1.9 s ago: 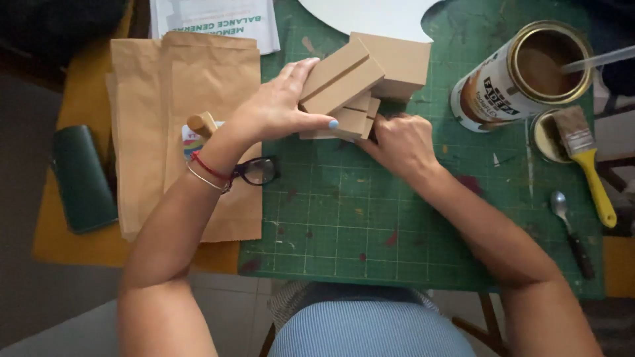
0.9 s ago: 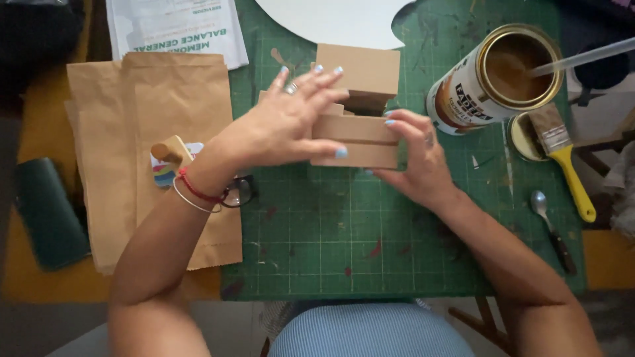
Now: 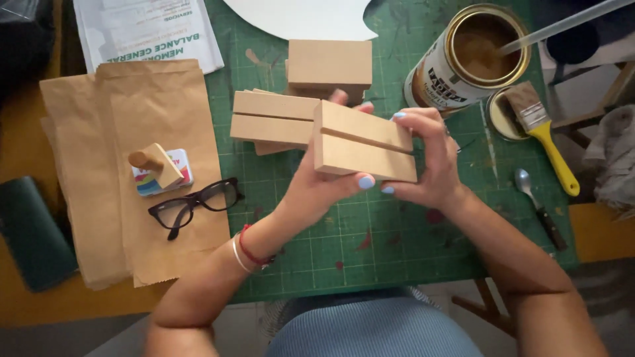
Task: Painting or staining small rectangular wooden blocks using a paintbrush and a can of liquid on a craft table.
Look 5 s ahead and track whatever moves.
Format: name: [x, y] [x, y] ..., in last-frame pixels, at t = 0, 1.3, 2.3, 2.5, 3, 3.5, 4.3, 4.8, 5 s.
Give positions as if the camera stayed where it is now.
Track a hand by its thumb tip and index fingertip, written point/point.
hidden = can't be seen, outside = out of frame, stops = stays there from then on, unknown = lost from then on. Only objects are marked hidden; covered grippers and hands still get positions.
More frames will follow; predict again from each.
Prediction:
grooved wooden block: [365, 142] [377, 193] stops
yellow-handled paintbrush: [542, 134] [556, 171] [438, 261] [445, 285] [436, 258] [416, 274] [414, 196] [399, 195] [399, 191]
clear plastic brush cover: [526, 104] [515, 145] [400, 262] [405, 288] [404, 257] [394, 272] [382, 190] [383, 188] [385, 180]
left hand: [369, 179]/[340, 96] [357, 206]/[348, 160] [364, 240]/[352, 255] [364, 259]/[350, 280] [379, 262]/[405, 234] [382, 257]/[375, 252] [367, 180]/[361, 173] [373, 168]/[375, 177] [380, 170]/[373, 176]
right hand: [381, 184]/[400, 122] [555, 187]/[576, 168] [457, 270]/[441, 246] [464, 296]/[442, 265] [457, 281]/[444, 240] [434, 288]/[424, 258] [429, 209]/[413, 188] [415, 201]/[421, 220] [416, 200]/[414, 212]

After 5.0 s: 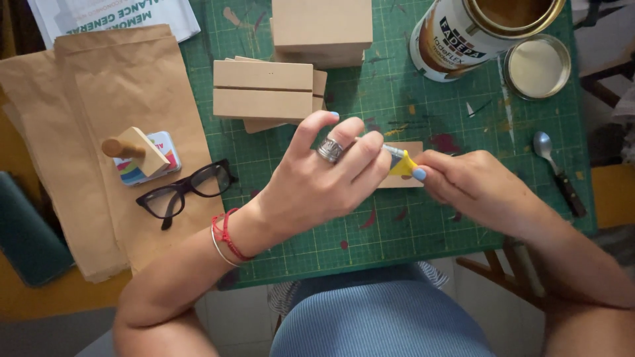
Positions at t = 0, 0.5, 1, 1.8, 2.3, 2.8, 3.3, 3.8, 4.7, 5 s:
yellow-handled paintbrush: [405, 166] [400, 164] [392, 149] [405, 147] [395, 147] [443, 123] [435, 116] [426, 106] [418, 110] [417, 110]
clear plastic brush cover: [389, 154] hidden hidden [342, 103] [384, 107] [411, 109] [396, 88] [388, 87] [378, 87] [378, 86]
left hand: [383, 146]/[375, 154] [380, 152]/[380, 146] [371, 131]/[387, 118] [392, 126]/[370, 132] [382, 117]/[377, 126] [387, 152]/[399, 139] [397, 131]/[390, 123] [405, 120]/[404, 114] [399, 114]/[397, 114] [414, 115]/[407, 115]
right hand: [423, 173]/[421, 186] [412, 170]/[399, 184] [404, 150]/[391, 170] [417, 145]/[411, 146] [409, 148]/[390, 165] [443, 131]/[443, 123] [436, 125]/[427, 112] [434, 117]/[430, 87] [424, 123]/[413, 104] [424, 125]/[419, 102]

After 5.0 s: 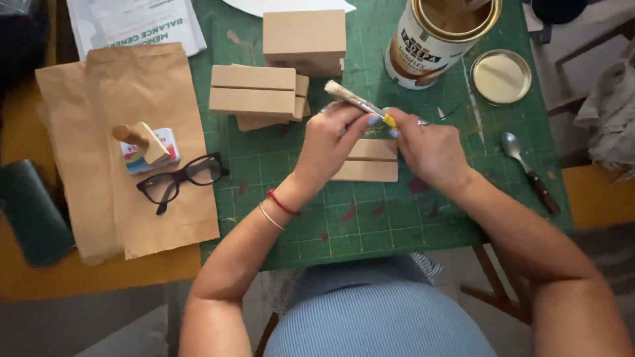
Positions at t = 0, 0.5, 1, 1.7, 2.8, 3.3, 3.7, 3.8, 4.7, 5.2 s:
grooved wooden block: [363, 161] [363, 161] [363, 161] [363, 161] [359, 159] [367, 150] [370, 115] [366, 117] [367, 120] [387, 172]
yellow-handled paintbrush: [388, 120] [386, 113] [422, 106] outside outside outside outside outside outside outside
clear plastic brush cover: [351, 98] [351, 88] [318, 81] [597, 70] [558, 84] [558, 84] hidden hidden hidden hidden
left hand: [377, 118]/[373, 119] [343, 122]/[331, 143] [306, 120]/[317, 113] [381, 151]/[382, 154] [339, 186]/[347, 125] [348, 174]/[352, 117] [352, 149]/[335, 79] [348, 151]/[334, 85] [350, 155]/[338, 97] [374, 204]/[370, 150]
right hand: [396, 133]/[389, 112] [400, 117]/[381, 132] [432, 123]/[406, 121] [605, 71]/[606, 63] outside outside unknown

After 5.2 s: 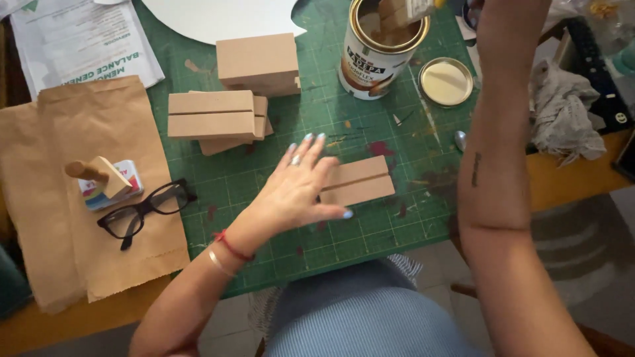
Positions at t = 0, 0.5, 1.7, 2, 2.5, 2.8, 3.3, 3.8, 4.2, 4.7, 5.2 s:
grooved wooden block: [355, 182] [356, 191] [356, 191] [356, 191] [356, 191] [353, 191] [333, 155] [316, 122] [320, 131] stops
yellow-handled paintbrush: [429, 5] outside outside [435, 0] [439, 9] [425, 11] [439, 13] [457, 13] [452, 15] [451, 17] [449, 22]
round metal can lid: [446, 81] [450, 85] [322, 136] [315, 140] [296, 147] stops
left hand: [347, 215]/[338, 163] [448, 104]/[460, 59] [344, 158]/[328, 98] [338, 155]/[327, 103] [333, 220]/[318, 163] [333, 220]/[321, 178] [318, 186]/[311, 133] [314, 165]/[284, 110] [315, 168]/[291, 117] stops
right hand: outside/[481, 9] outside outside outside outside outside outside/[477, 7] [506, 24]/[505, 8] [494, 28]/[492, 18] [488, 40]/[484, 29] [485, 43]/[482, 33]

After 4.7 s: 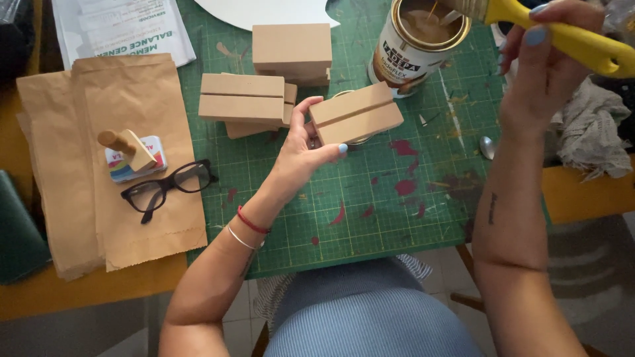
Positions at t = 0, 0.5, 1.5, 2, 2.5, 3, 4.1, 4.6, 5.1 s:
grooved wooden block: [355, 114] [355, 119] [356, 115] [353, 116] [354, 116] [353, 117] [353, 116] [353, 116] [344, 103]
yellow-handled paintbrush: [504, 10] [501, 15] [494, 16] [493, 16] [493, 16] [489, 16] [487, 20] [509, 26] [540, 11]
left hand: [343, 151]/[322, 101] [344, 151]/[325, 105] [344, 152]/[323, 103] [344, 154]/[322, 103] [345, 155]/[323, 103] [345, 155]/[323, 103] [345, 155]/[323, 103] [344, 154]/[322, 102] [336, 143]/[310, 92]
right hand: [541, 35]/[535, 25] [536, 38]/[532, 29] [529, 37]/[521, 29] [531, 35]/[525, 27] [528, 37]/[523, 27] [524, 38]/[519, 28] [525, 32]/[520, 26] [554, 32]/[548, 24] [599, 18]/[568, 43]

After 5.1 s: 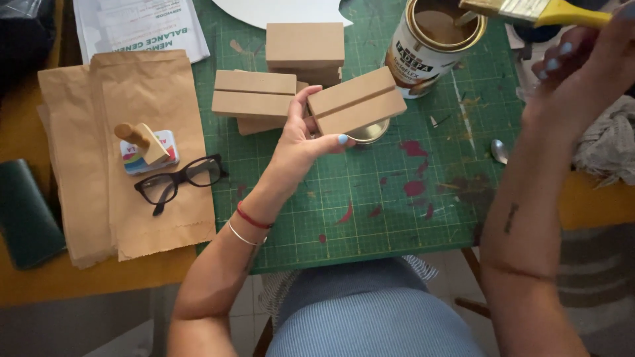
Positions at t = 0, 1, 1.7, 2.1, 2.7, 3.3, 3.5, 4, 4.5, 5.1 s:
grooved wooden block: [356, 102] [355, 114] [356, 118] [359, 123] [360, 121] [358, 116] [354, 113] [354, 114] [355, 111] [351, 109]
yellow-handled paintbrush: [559, 13] [458, 84] [453, 86] [422, 91] [432, 86] [457, 83] [472, 77] [471, 76] [486, 69] [425, 94]
left hand: [347, 142]/[322, 90] [341, 153]/[321, 94] [341, 155]/[323, 99] [343, 157]/[328, 102] [342, 157]/[328, 100] [340, 153]/[323, 95] stops
right hand: [620, 21]/[587, 46] [503, 54]/[507, 58] [492, 58]/[496, 59] [464, 61]/[463, 65] [474, 57]/[477, 59] [503, 52]/[509, 55] [519, 47]/[529, 47] [515, 48]/[524, 46] [534, 44]/[538, 43] [465, 63]/[468, 66]

